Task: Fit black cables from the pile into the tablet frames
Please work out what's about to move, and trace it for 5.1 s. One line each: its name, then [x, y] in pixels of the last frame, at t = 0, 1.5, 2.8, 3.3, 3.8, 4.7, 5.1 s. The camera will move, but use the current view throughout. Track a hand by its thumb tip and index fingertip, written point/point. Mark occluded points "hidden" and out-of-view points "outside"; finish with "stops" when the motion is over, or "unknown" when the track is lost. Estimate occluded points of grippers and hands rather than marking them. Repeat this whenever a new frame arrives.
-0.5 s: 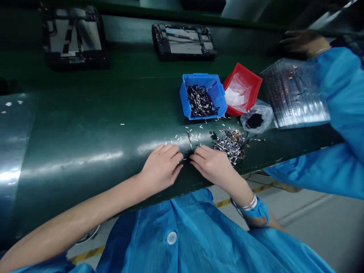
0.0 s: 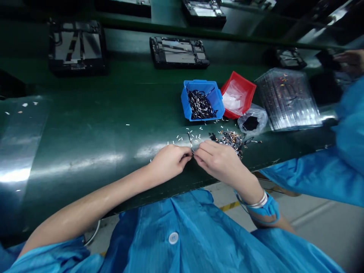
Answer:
open black tablet frame with silver panels: [180, 52] [180, 52] [151, 46] [136, 109] [151, 155] [142, 151] [142, 149]
thin black cable: [193, 153] [178, 133] [197, 115] [202, 119] [145, 150] [141, 137] [143, 136]
left hand: [188, 157]/[190, 162] [179, 136]/[188, 114] [137, 48]/[126, 47] [126, 137]/[118, 140] [158, 227]/[169, 223] [133, 169]/[134, 154] [135, 169]/[136, 152]
right hand: [195, 152]/[199, 158] [181, 131]/[177, 136] [203, 119]/[195, 116] [208, 116]/[208, 115] [142, 145]/[149, 141] [137, 138]/[141, 140] [140, 137]/[144, 138]

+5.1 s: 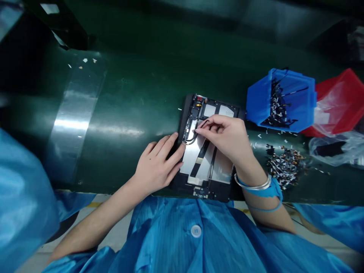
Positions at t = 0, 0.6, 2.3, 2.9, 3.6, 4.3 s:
open black tablet frame with silver panels: [207, 148] [208, 145] outside outside stops
thin black cable: hidden hidden [233, 160] [237, 157] [234, 141] [235, 141]
left hand: [182, 162]/[185, 144] [185, 165]/[188, 145] [163, 27]/outside [254, 161]/[242, 170] [244, 150]/[247, 145] [235, 153]/[242, 129]
right hand: [195, 128]/[199, 131] [203, 139]/[200, 129] [254, 164]/[250, 168] [270, 165]/[263, 171] [276, 148]/[266, 142] [266, 148]/[255, 145]

